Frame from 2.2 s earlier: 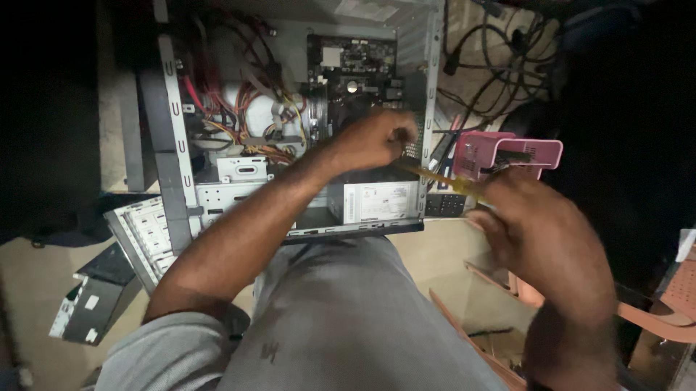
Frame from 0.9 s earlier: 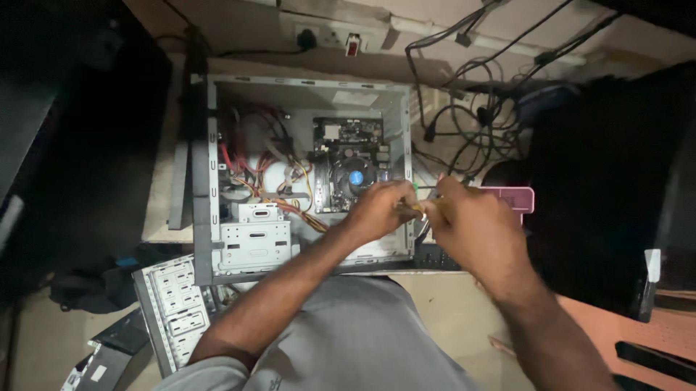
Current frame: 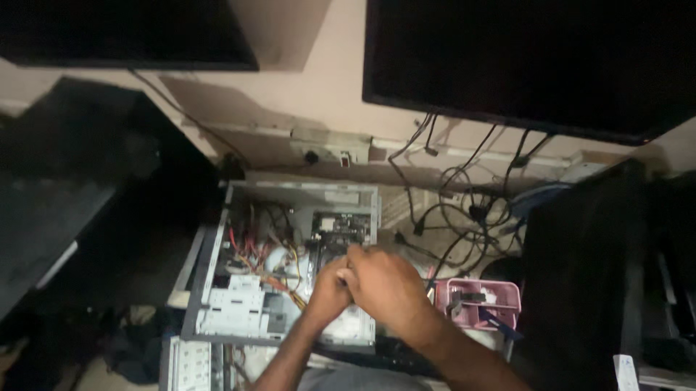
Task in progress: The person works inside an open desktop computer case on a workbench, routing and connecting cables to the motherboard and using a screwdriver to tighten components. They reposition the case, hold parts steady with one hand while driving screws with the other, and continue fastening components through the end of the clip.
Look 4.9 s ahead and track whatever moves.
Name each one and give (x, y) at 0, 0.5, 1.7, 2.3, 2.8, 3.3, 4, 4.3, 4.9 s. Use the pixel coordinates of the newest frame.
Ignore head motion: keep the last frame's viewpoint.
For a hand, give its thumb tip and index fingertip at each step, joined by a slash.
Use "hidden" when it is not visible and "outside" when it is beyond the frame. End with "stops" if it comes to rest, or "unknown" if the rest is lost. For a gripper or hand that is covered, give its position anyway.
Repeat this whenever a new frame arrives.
yellow screwdriver: hidden hidden hidden hidden hidden (359, 287) hidden hidden (343, 277)
right hand: (348, 279)/(351, 264) (365, 281)/(359, 271) (360, 289)/(367, 276) (359, 290)/(364, 276) (358, 294)/(362, 279) (366, 285)/(376, 274) (356, 284)/(350, 269) (362, 284)/(368, 269) (345, 293)/(345, 270)

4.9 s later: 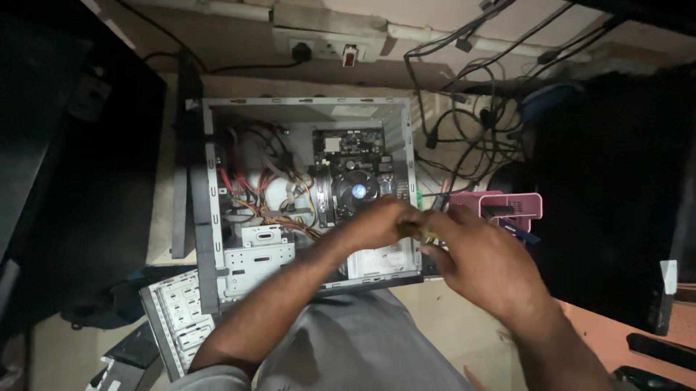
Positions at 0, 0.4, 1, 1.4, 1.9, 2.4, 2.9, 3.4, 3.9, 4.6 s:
yellow screwdriver: (424, 231) (440, 230) (495, 260) (596, 285) (636, 300) (606, 298) (558, 264) (377, 236) (360, 237) (355, 240)
left hand: (418, 236)/(425, 228) (381, 222)/(396, 206) (377, 224)/(382, 220) (427, 206)/(406, 205) (427, 154)/(431, 144) (416, 133)/(410, 130) (397, 175)/(409, 167) (337, 229)/(352, 223) (339, 231)/(348, 226) (334, 232)/(345, 230)
right hand: (431, 250)/(423, 222) (448, 245)/(450, 230) (545, 297)/(546, 269) (632, 330)/(639, 310) (675, 333)/(671, 319) (631, 316)/(642, 309) (610, 295)/(610, 273) (382, 245)/(395, 234) (366, 245)/(380, 237) (362, 245)/(379, 237)

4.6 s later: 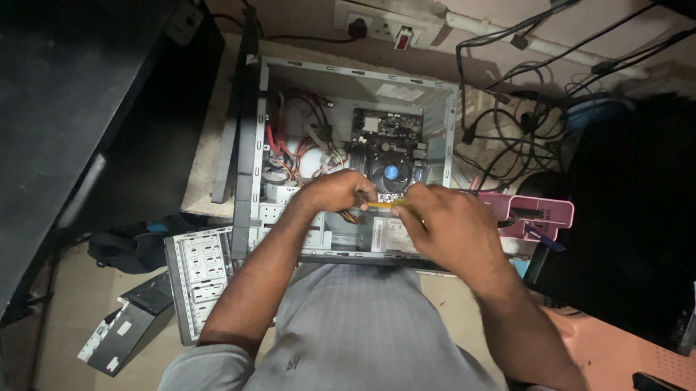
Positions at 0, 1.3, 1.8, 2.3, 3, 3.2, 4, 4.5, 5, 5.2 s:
yellow screwdriver: (391, 205) hidden hidden hidden hidden hidden (502, 195) (647, 241) (638, 285) (633, 265)
left hand: (362, 207)/(373, 206) (368, 206)/(372, 192) (362, 204)/(370, 191) (367, 201)/(368, 186) (362, 203)/(369, 180) (354, 201)/(360, 182) (363, 185)/(367, 176) (468, 150)/(473, 142) (471, 131)/(470, 133) (478, 128)/(477, 128)
right hand: (398, 211)/(415, 206) (383, 216)/(361, 214) (388, 209)/(360, 206) (387, 217)/(378, 204) (403, 219)/(374, 215) (395, 209)/(393, 191) (530, 212)/(534, 185) outside/(683, 291) outside (681, 311)/(682, 296)

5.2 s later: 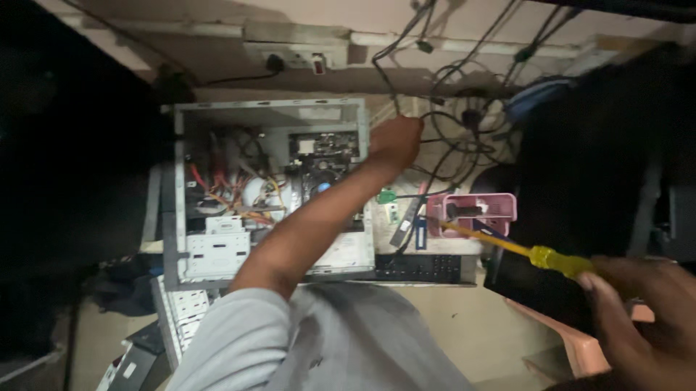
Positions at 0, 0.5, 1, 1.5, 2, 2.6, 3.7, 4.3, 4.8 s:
yellow screwdriver: (527, 252) (461, 201) (416, 222) (410, 224) (415, 224) (416, 223) (474, 179) (381, 142) (365, 135)
left hand: (406, 134)/(407, 134) (309, 169)/(299, 167) (330, 185)/(289, 161) (331, 185)/(293, 161) (323, 187)/(287, 157) (320, 183)/(290, 157) (324, 194)/(295, 168) (321, 196)/(301, 177) (322, 198)/(299, 175)
right hand: (576, 295)/(577, 279) (505, 212)/(505, 208) (408, 247)/(404, 242) (393, 273)/(393, 261) (397, 266)/(397, 257) (392, 269)/(394, 263) (509, 195)/(524, 185) (411, 151)/(426, 136) (377, 146)/(389, 134)

